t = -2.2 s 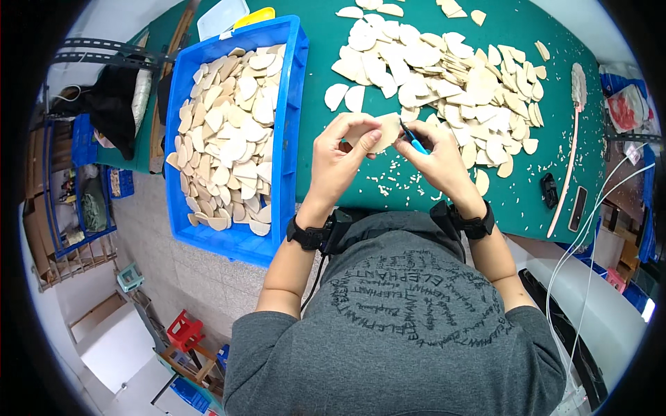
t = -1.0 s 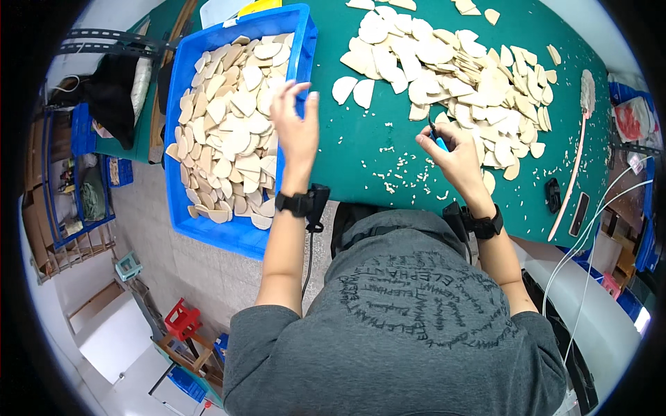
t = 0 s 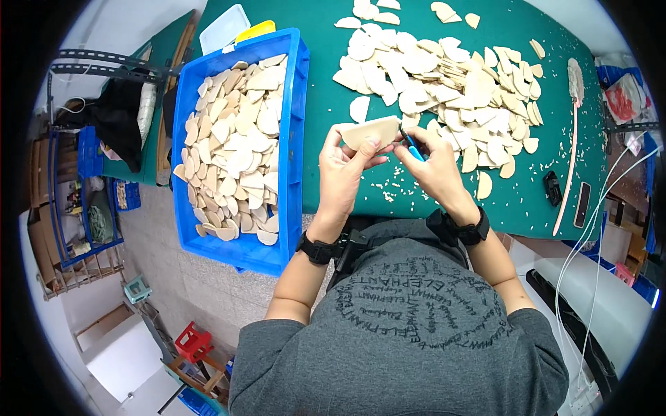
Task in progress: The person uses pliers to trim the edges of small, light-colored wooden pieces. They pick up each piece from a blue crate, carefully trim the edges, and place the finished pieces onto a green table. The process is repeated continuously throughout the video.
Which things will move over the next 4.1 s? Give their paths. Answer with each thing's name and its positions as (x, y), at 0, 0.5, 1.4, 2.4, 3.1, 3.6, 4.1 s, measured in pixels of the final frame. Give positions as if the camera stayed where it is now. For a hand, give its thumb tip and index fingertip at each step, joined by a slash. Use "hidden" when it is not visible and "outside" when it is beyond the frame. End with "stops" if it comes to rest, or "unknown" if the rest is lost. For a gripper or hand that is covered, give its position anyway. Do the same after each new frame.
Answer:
blue-handled pliers: (412, 149) (414, 147) (423, 116) (419, 144) (416, 147) (411, 143) (433, 139)
half-round wooden piece: (359, 108) (359, 108) (359, 108) (380, 126) (378, 133) (369, 134) hidden
left hand: (375, 137)/(365, 130) (382, 142)/(368, 134) (351, 139)/(349, 131) (382, 125)/(383, 113) (387, 135)/(381, 117) (375, 132)/(372, 119) (317, 88)/(309, 68)
right hand: (398, 149)/(400, 138) (402, 150)/(403, 140) (404, 114)/(401, 115) (408, 145)/(407, 134) (406, 149)/(404, 138) (395, 141)/(393, 137) (417, 138)/(416, 136)

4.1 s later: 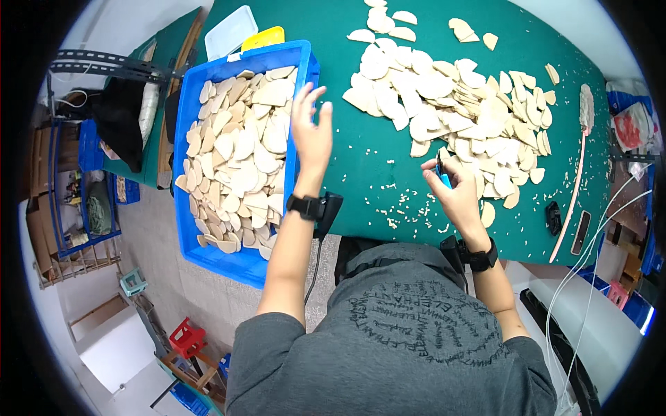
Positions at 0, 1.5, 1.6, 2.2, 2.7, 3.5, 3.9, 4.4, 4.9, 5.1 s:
blue-handled pliers: (443, 176) (435, 196) (434, 196) (458, 185) (520, 165) (474, 172) (471, 182) (442, 194) (433, 203) (429, 201)
half-round wooden piece: (355, 100) (400, 188) (401, 189) hidden hidden hidden hidden hidden hidden hidden
half-round wooden piece: hidden hidden hidden hidden hidden hidden (383, 173) (394, 172) (389, 189) (386, 192)
pile of wooden pieces: (456, 110) (456, 110) (456, 110) (456, 110) (460, 106) (459, 131) (455, 135) stops
left hand: (327, 110)/(320, 87) (399, 198)/(402, 178) (398, 198)/(401, 179) (272, 135)/(254, 120) (393, 64)/(374, 45) (413, 149)/(401, 124) (394, 161)/(386, 148) (394, 177)/(395, 159) (392, 203)/(380, 171) (389, 206)/(375, 175)
right hand: (427, 173)/(426, 170) (422, 200)/(420, 190) (421, 199)/(421, 191) (440, 185)/(441, 180) (513, 161)/(524, 150) (464, 170)/(477, 155) (457, 179)/(463, 167) (424, 191)/(421, 185) (417, 202)/(411, 195) (413, 204)/(408, 195)

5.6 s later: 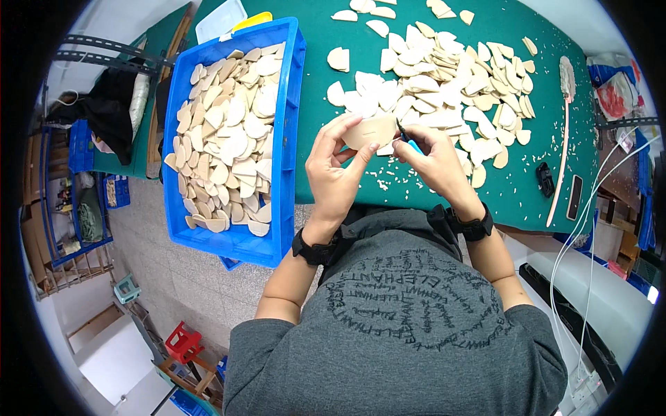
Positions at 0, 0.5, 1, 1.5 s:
blue-handled pliers: (411, 142) (411, 143) (410, 140) (440, 150)
left hand: (374, 146)/(356, 114) (376, 146)/(363, 119) (370, 147)/(351, 117) (362, 129)/(349, 104)
right hand: (396, 146)/(393, 141) (397, 146)/(394, 142) (394, 140)/(392, 142) (433, 130)/(423, 140)

